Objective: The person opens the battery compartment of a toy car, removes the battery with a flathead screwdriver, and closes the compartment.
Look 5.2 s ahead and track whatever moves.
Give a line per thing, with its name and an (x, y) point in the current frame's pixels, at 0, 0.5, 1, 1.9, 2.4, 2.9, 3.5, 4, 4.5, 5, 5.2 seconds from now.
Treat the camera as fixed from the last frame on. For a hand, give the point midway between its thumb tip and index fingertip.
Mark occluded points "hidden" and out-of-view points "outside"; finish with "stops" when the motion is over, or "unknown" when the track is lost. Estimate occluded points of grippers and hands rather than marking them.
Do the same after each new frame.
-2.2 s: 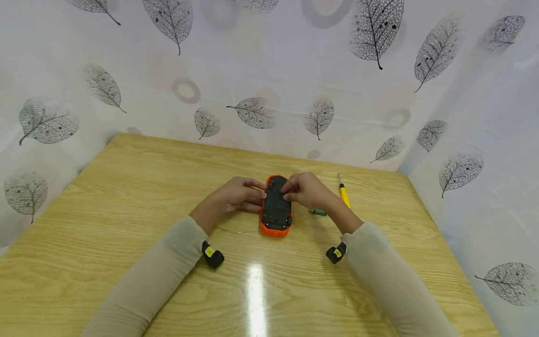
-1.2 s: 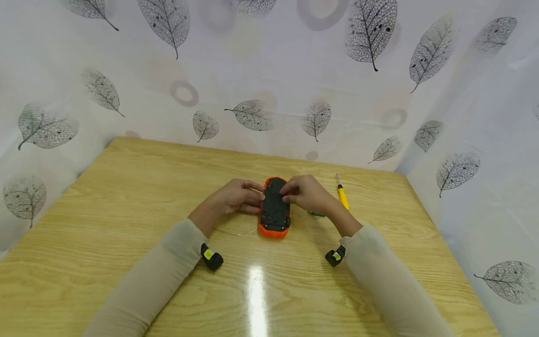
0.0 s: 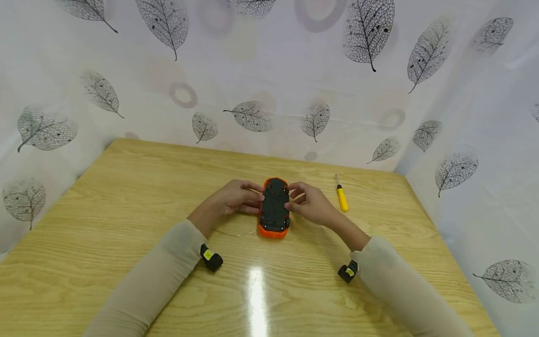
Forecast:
left hand: (263, 194) (263, 195) (262, 197) (257, 180) (264, 171) (262, 175) (252, 183) (246, 191) (241, 193) stops
right hand: (286, 197) (286, 196) (285, 194) (284, 196) (278, 204) (277, 207) (283, 205) (285, 202) (284, 201) (295, 206) (295, 207)

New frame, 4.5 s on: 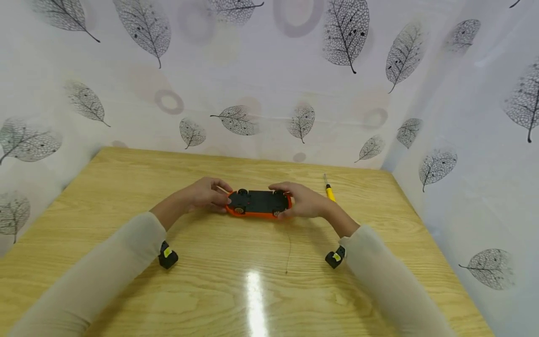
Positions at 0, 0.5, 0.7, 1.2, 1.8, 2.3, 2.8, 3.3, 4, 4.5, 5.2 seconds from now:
orange toy car: (259, 203) (259, 204) (258, 205) (258, 205) (260, 203) (259, 197) (257, 189) (256, 190) (252, 196) (249, 200) (247, 201)
left hand: (230, 196) (231, 198) (229, 198) (227, 205) (233, 203) (232, 192) (230, 181) (230, 179) (228, 186) (225, 191) (223, 191)
right hand: (273, 203) (283, 207) (283, 207) (281, 210) (281, 210) (281, 203) (281, 194) (283, 188) (279, 190) (275, 193) (274, 194)

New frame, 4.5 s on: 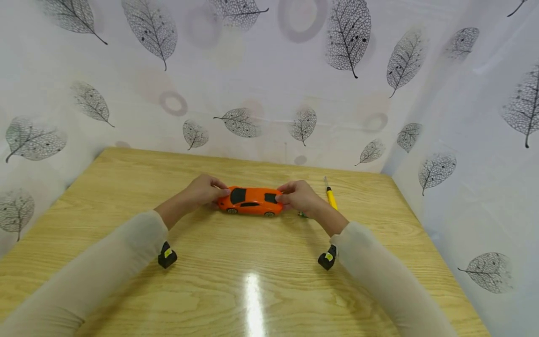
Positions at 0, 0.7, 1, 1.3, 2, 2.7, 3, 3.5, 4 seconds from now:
left hand: (228, 192) (226, 192) (228, 191) (232, 200) (233, 194) (231, 188) (236, 189) (245, 189) (252, 188)
right hand: (276, 195) (275, 195) (275, 194) (273, 195) (273, 210) (273, 204) (265, 209) (264, 214) (267, 215)

